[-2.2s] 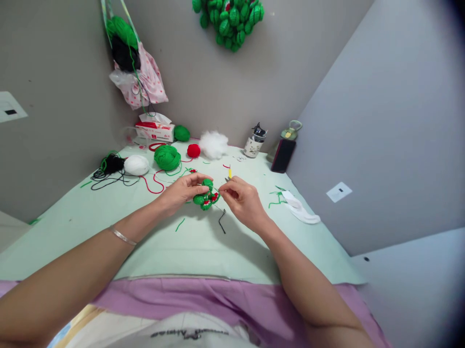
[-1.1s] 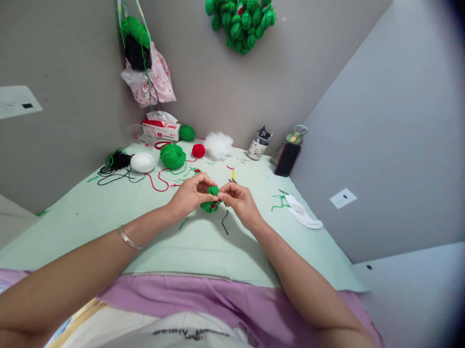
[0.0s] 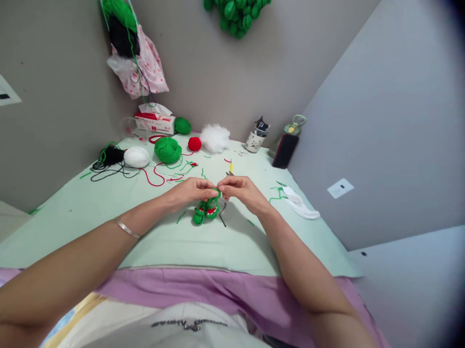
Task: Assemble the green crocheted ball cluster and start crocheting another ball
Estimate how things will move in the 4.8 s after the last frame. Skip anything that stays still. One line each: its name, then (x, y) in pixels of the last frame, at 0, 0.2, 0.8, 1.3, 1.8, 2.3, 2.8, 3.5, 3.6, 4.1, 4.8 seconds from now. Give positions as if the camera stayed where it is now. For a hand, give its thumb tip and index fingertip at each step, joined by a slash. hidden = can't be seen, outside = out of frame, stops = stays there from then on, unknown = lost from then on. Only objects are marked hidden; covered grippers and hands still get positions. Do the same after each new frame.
green crocheted ball cluster: (206, 208) (208, 208) (208, 213) (206, 193) (204, 190) (205, 191) (205, 189) (206, 191) (206, 189) (204, 188) (208, 196)
thin metal yarn needle: (218, 188) (221, 185) (232, 172) (222, 176) (216, 185) (215, 185) (215, 186) (215, 186) (215, 186) (216, 185) (217, 180)
left hand: (220, 194)/(218, 196) (222, 194)/(220, 197) (224, 200)/(220, 197) (217, 188)/(212, 177) (215, 186)/(211, 174) (216, 188)/(208, 177) (216, 191)/(210, 178) (221, 191)/(211, 180) (220, 190)/(210, 179) (216, 189)/(208, 175) (221, 191)/(216, 183)
right hand: (219, 189)/(218, 191) (221, 182)/(222, 185) (234, 170)/(238, 176) (227, 178)/(223, 179) (224, 187)/(217, 188) (220, 187)/(216, 190) (217, 186)/(217, 189) (215, 186)/(218, 191) (215, 186)/(217, 190) (219, 188)/(214, 186) (220, 179)/(221, 183)

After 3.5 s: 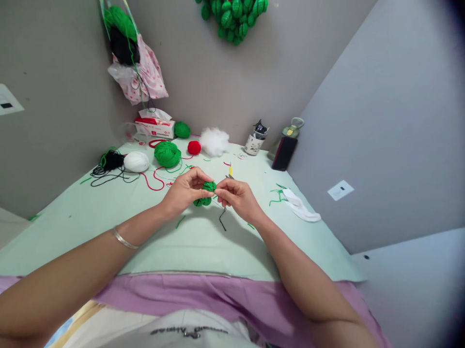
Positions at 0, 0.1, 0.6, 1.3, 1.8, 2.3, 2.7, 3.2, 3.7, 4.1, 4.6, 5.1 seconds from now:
green crocheted ball cluster: (205, 195) (204, 193) (202, 192) (206, 200) (211, 208) (210, 206) (211, 208) (208, 209) (209, 210) (210, 213) (208, 202) (208, 202)
orange thread snips: (230, 177) (230, 177) (230, 177) (230, 177) (230, 177) (230, 177) (230, 177) (230, 177) (230, 177) (230, 177) (237, 177) (223, 189)
thin metal yarn needle: (214, 189) (214, 189) (215, 189) (215, 184) (224, 182) (221, 182) (221, 182) hidden hidden hidden hidden hidden
left hand: (219, 195)/(209, 183) (219, 194)/(209, 183) (215, 193)/(207, 179) (219, 195)/(215, 187) (223, 202)/(215, 193) (221, 197)/(217, 191) (224, 203)/(219, 197) (221, 200)/(218, 196) (219, 198)/(218, 198) (219, 198)/(226, 196) (214, 191)/(219, 179) (214, 195)/(220, 173)
right hand: (213, 190)/(216, 195) (214, 190)/(216, 194) (218, 192)/(213, 190) (219, 183)/(220, 187) (223, 183)/(226, 186) (221, 181)/(222, 185) (223, 181)/(227, 181) (244, 180)/(245, 186) (225, 190)/(228, 195) (227, 187)/(224, 190) (244, 179)/(238, 182) (222, 187)/(221, 199)

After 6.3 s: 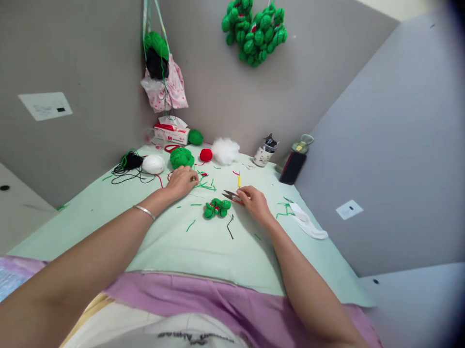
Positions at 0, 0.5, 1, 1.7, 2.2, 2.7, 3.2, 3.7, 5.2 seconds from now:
small red crocheted piece with green yarn tail: (204, 174) (206, 186) (213, 193) (230, 217) (227, 205) (224, 193) hidden hidden hidden
left hand: (198, 181)/(197, 183) (212, 177)/(206, 180) (221, 187)/(217, 188) (231, 200)/(230, 201) (233, 208)/(229, 216) (222, 178)/(225, 184) (222, 196)/(232, 193) (219, 195)/(233, 186) (220, 196)/(231, 185)
right hand: (240, 191)/(237, 193) (256, 199)/(253, 201) (242, 192)/(239, 191) (237, 190)/(236, 193) (241, 190)/(239, 193) (238, 189)/(237, 189) (235, 188)/(237, 190) (232, 194)/(225, 193) (230, 194)/(226, 198)

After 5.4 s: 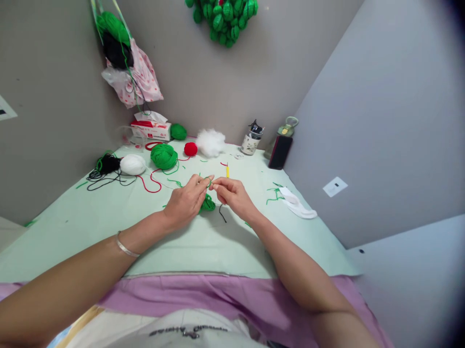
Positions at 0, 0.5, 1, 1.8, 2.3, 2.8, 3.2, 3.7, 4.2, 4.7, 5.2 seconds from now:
small red crocheted piece with green yarn tail: hidden hidden hidden (198, 198) (199, 198) (199, 197) (198, 198) (198, 198) (204, 186) (212, 187) (213, 188)
thin metal yarn needle: (210, 184) (211, 184) (214, 183) (209, 185) (207, 186) (208, 185) (208, 186) (207, 186) (210, 184) (213, 181) (220, 177)
left hand: (205, 189)/(214, 178) (205, 190)/(215, 180) (204, 191)/(215, 183) (206, 183)/(205, 183) (210, 183)/(208, 183) (209, 183)/(207, 184) (206, 185)/(203, 188) (208, 184)/(206, 185) (203, 185)/(198, 187) (207, 180)/(208, 175) (215, 196)/(212, 188)
right hand: (214, 186)/(211, 190) (214, 186)/(214, 191) (214, 187)/(214, 192) (212, 186)/(211, 192) (211, 189)/(208, 192) (212, 188)/(208, 192) (212, 189)/(208, 192) (211, 189)/(209, 193) (215, 185)/(213, 190) (216, 185)/(214, 189) (223, 178)/(223, 183)

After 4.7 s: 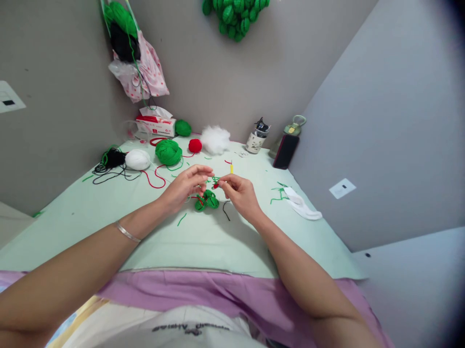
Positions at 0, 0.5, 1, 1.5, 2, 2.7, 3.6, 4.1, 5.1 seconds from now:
green crocheted ball cluster: (207, 201) (207, 201) (207, 201) (207, 201) (207, 201) (208, 201) (213, 191) (214, 192) (210, 193)
small red crocheted piece with green yarn tail: (216, 185) (217, 186) (214, 189) (209, 191) (218, 194) (236, 199) (227, 198) (227, 199) (215, 205)
thin metal yarn needle: (217, 179) (225, 175) (230, 171) (238, 168) (220, 182) (235, 169) hidden hidden hidden
left hand: (211, 178)/(213, 173) (220, 193)/(216, 186) (220, 196)/(217, 189) (222, 199)/(215, 198) (219, 188)/(218, 189) (212, 195)/(210, 197) (218, 182)/(213, 187) (219, 189)/(220, 190) (215, 185)/(219, 187)
right hand: (220, 182)/(218, 187) (228, 176)/(228, 181) (232, 171)/(233, 176) (239, 167)/(240, 172) (219, 181)/(222, 186) (237, 170)/(235, 170) (225, 179)/(226, 182) (229, 175)/(228, 179) (219, 183)/(223, 185)

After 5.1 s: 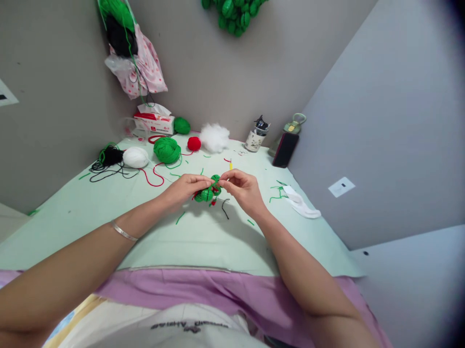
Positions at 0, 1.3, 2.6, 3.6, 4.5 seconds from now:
green crocheted ball cluster: (209, 191) (208, 192) (210, 193) (211, 198) (214, 208)
left hand: (214, 183)/(218, 185) (213, 183)/(216, 186) (221, 191)/(214, 194) (216, 189)/(214, 192) (221, 194)/(217, 203)
right hand: (218, 181)/(222, 183) (219, 182)/(220, 184) (226, 174)/(220, 172) (216, 188)/(215, 188) (237, 168)/(237, 171)

